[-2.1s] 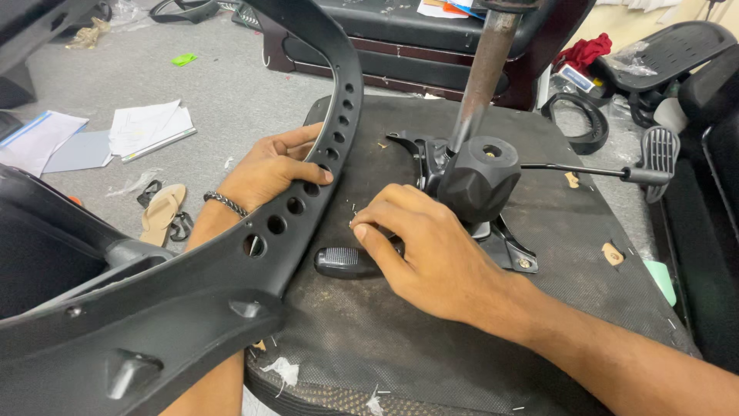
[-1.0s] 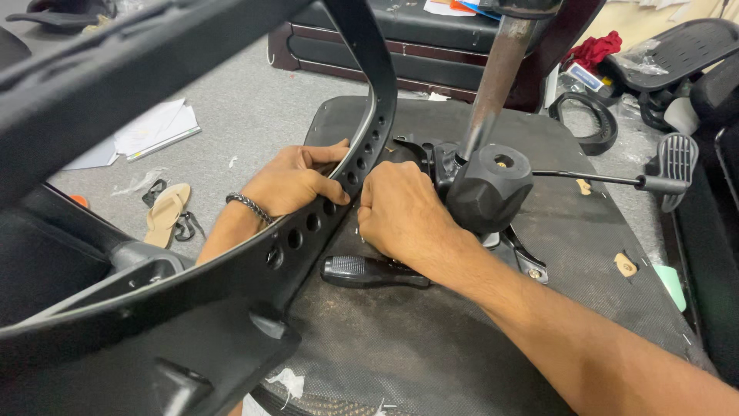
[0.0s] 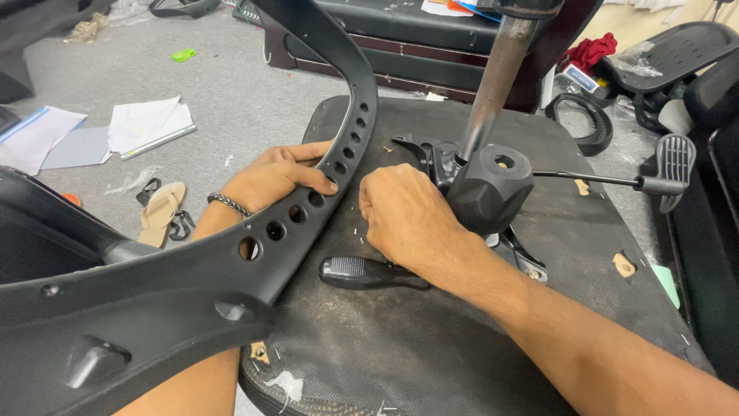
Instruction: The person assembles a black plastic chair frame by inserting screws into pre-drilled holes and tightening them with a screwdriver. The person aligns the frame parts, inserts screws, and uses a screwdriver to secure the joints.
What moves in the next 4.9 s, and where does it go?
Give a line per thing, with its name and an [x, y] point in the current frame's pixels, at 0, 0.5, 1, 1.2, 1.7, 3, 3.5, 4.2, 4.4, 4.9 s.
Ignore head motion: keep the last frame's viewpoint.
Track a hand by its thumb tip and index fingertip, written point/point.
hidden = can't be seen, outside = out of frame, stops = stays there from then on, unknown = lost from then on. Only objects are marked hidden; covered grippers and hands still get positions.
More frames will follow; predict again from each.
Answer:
black-handled screwdriver: [383, 275] [383, 275] [383, 275] [383, 275] [383, 275] [383, 275] [383, 275] [386, 220] [397, 208] [453, 134]
small silver screw: hidden hidden hidden hidden [326, 163] [326, 171] [337, 162] [336, 163] [336, 164] [340, 155]
left hand: [328, 191]/[349, 148] [326, 187]/[346, 150] [325, 190]/[342, 156] [327, 189]/[346, 155] [326, 190]/[347, 153] [326, 193]/[349, 157] [334, 194]/[359, 157] [332, 180]/[349, 151] [333, 183]/[340, 155] [326, 183]/[329, 174]
right hand: [380, 214]/[378, 219] [338, 161]/[334, 154] [329, 164]/[326, 154] [330, 164]/[320, 153] [329, 166]/[327, 152] [341, 170]/[327, 165] [387, 300]/[374, 269] [375, 234]/[388, 211] [374, 206]/[387, 194] [434, 142]/[473, 113]

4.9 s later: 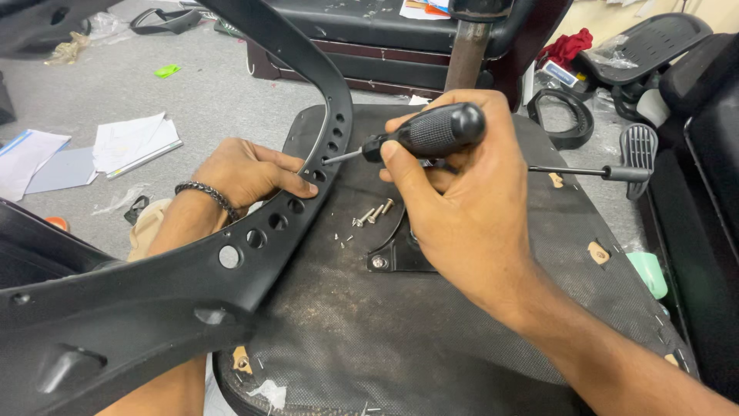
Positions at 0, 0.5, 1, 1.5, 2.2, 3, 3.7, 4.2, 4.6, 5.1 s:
black plastic chair frame with holes: [226, 274] [216, 280] [195, 287] [198, 288] [186, 284] [185, 285] [188, 283] [186, 287] [183, 280] [178, 280]
black-handled screwdriver: [404, 140] [402, 199] [412, 234] [412, 233] [422, 241] [418, 241] [410, 241] [409, 239] [400, 249] [398, 254]
small silver screw: [315, 164] [313, 175] [302, 186] [308, 191] [313, 199] stops
left hand: [302, 192]/[306, 183] [295, 203]/[302, 200] [215, 194]/[250, 226] [301, 216]/[293, 209] [303, 219]/[302, 205] [303, 221]/[303, 208] [302, 220]/[302, 207] [302, 224]/[300, 211] [305, 225]/[312, 210] [295, 221]/[305, 207]
right hand: [394, 148]/[429, 117] [396, 211]/[420, 186] [414, 253]/[445, 231] [414, 250]/[450, 232] [428, 260]/[461, 241] [423, 270]/[448, 241] [426, 271]/[446, 264] [434, 270]/[446, 252] [416, 286]/[425, 252] [417, 244]/[401, 278]

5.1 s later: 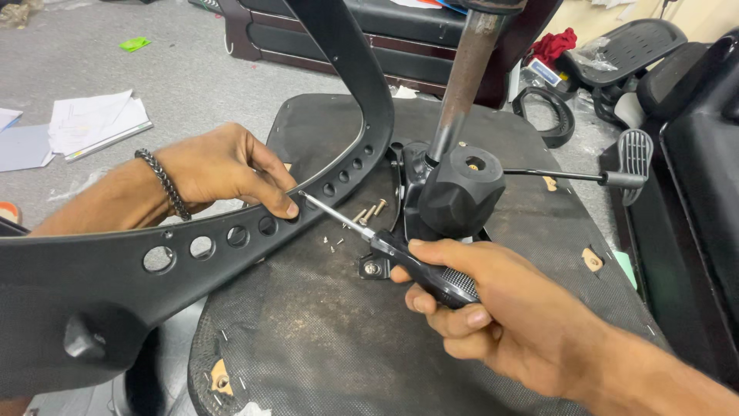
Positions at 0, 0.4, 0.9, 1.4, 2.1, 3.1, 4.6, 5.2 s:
black plastic chair frame with holes: [155, 277] [156, 278] [163, 279] [162, 277] [159, 278] [171, 280] [174, 285] [168, 282]
black-handled screwdriver: [398, 255] [400, 248] [407, 261] [398, 253] [388, 246] [392, 249] [394, 258] [387, 268]
right hand: [420, 246]/[401, 281] [423, 291]/[408, 230] [437, 262]/[409, 260] [410, 290]/[400, 252] [415, 294]/[413, 242] [415, 263]/[410, 268] [396, 282]/[389, 254] [401, 316]/[394, 270]

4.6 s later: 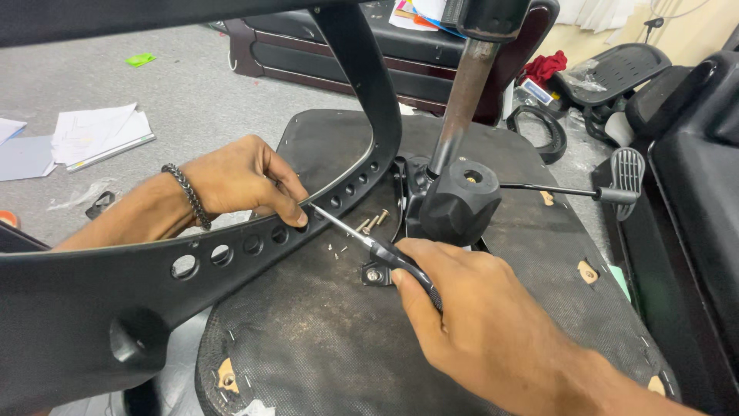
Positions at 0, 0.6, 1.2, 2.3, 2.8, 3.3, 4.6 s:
black plastic chair frame with holes: [181, 284] [176, 281] [180, 279] [168, 274] [168, 269] [223, 245] [262, 215]
black-handled screwdriver: [396, 259] [389, 269] [396, 266] [394, 304] [376, 281] [299, 261] [280, 226]
left hand: [297, 223]/[300, 213] [294, 221]/[299, 212] [295, 222]/[299, 211] [292, 217]/[316, 191] [289, 214]/[309, 190] [304, 165]/[309, 151] [163, 193]/[224, 182]
right hand: [398, 281]/[392, 255] [402, 315]/[396, 272] [416, 259]/[392, 273] [414, 335]/[404, 288] [376, 303]/[373, 268] [271, 282]/[268, 214] [259, 263]/[292, 228]

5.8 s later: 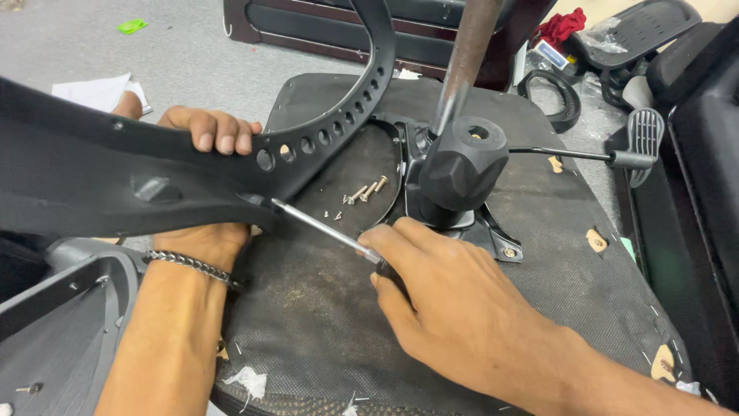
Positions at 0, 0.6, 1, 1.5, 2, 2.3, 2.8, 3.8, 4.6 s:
black plastic chair frame with holes: [256, 176] [242, 171] [242, 178] [240, 179] [246, 185] stops
small silver screw: [326, 214] [326, 214] [326, 214] [319, 212] [272, 168] [260, 145] [252, 144] stops
left hand: [152, 108]/[202, 149] [102, 115]/[163, 174] [107, 115]/[165, 177] [96, 115]/[164, 177] [123, 125]/[171, 178] [126, 124]/[173, 180] [126, 121]/[173, 182] [126, 123]/[176, 184] [133, 116]/[169, 181]
right hand: [371, 278]/[359, 242] [364, 286]/[357, 247] [338, 239]/[339, 236] [328, 211]/[330, 211] [275, 173]/[280, 170] [267, 149]/[259, 139] [259, 149]/[261, 142] stops

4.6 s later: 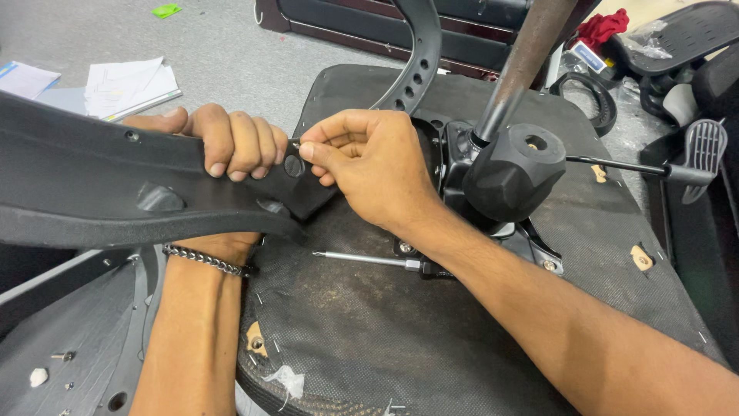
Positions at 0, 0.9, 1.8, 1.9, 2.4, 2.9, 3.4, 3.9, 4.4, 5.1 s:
black-handled screwdriver: [413, 266] [413, 266] [413, 266] [413, 266] [413, 266] [441, 264] [403, 230] [398, 225] [401, 213] [414, 187]
small silver screw: [296, 144] [293, 141] [296, 144] [296, 145] [300, 150] [302, 152] stops
left hand: [180, 109]/[212, 177] [175, 111]/[214, 184] [179, 110]/[215, 182] [178, 107]/[216, 179] [167, 112]/[209, 179] [166, 115]/[209, 180] [175, 107]/[218, 179] stops
right hand: [303, 144]/[306, 144] [300, 147]/[292, 136] [300, 150]/[313, 154] [301, 142]/[315, 152] [414, 283]/[413, 235] [452, 289]/[440, 249] [398, 238]/[391, 214] [394, 232]/[386, 213] [407, 223]/[400, 197] [443, 220]/[438, 182]

